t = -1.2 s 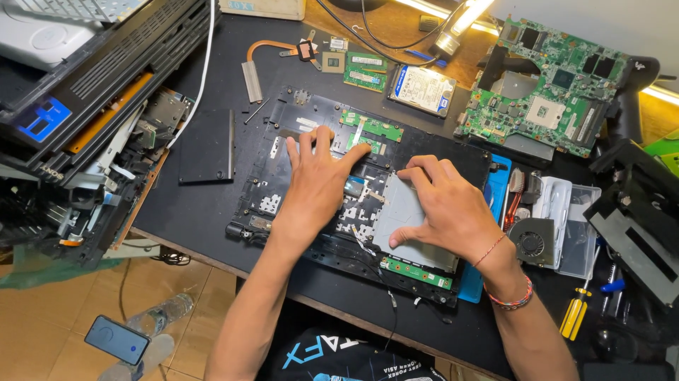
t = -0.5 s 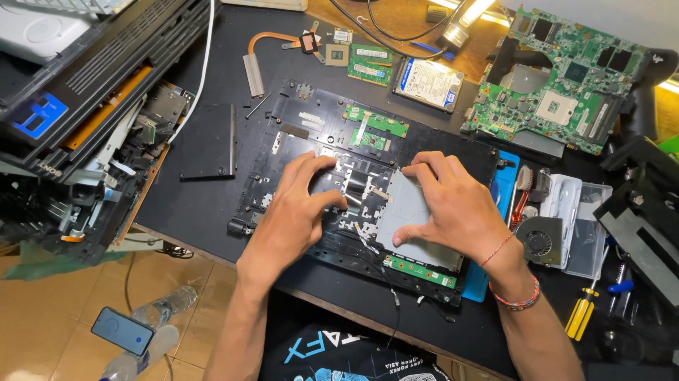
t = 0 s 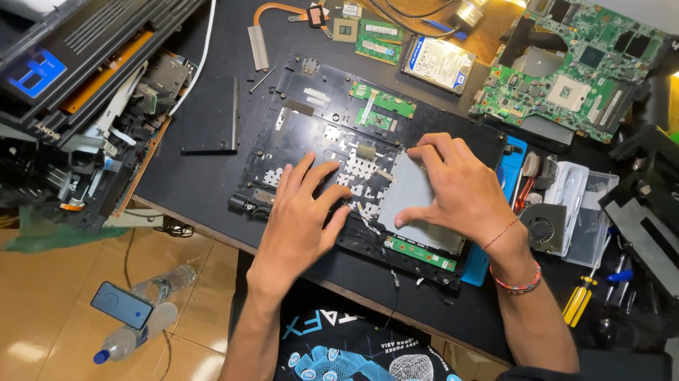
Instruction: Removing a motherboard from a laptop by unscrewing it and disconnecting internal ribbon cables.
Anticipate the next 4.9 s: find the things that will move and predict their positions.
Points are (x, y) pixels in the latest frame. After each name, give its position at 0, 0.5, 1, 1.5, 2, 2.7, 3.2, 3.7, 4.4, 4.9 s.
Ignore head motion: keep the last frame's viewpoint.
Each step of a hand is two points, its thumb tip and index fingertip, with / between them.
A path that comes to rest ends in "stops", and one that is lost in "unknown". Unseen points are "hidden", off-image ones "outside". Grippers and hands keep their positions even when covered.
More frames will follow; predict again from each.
black laptop chassis with metal plate: (367, 171) (367, 171) (367, 171) (367, 171) (367, 171) (367, 171) (367, 171) (374, 172) (380, 184) (378, 182)
thin black cable with silver-wrapped end: (368, 223) (368, 223) (368, 230) (362, 236) (364, 237) (371, 223) (371, 223) (371, 223) hidden hidden
left hand: (344, 207)/(347, 198) (362, 222)/(358, 205) (360, 232)/(361, 229) (352, 235)/(353, 236) (354, 237)/(357, 238) (355, 230)/(363, 211) (423, 275)/(442, 268) (444, 276)/(459, 266) (453, 289)/(464, 304) (460, 292)/(457, 311)
right hand: (391, 223)/(414, 156) (390, 229)/(414, 159) (390, 228)/(416, 158) (390, 229)/(415, 157) (390, 228)/(414, 156) (396, 233)/(417, 159) (413, 211)/(420, 160) (431, 207)/(440, 165) (506, 199)/(510, 150) (516, 180)/(518, 140)

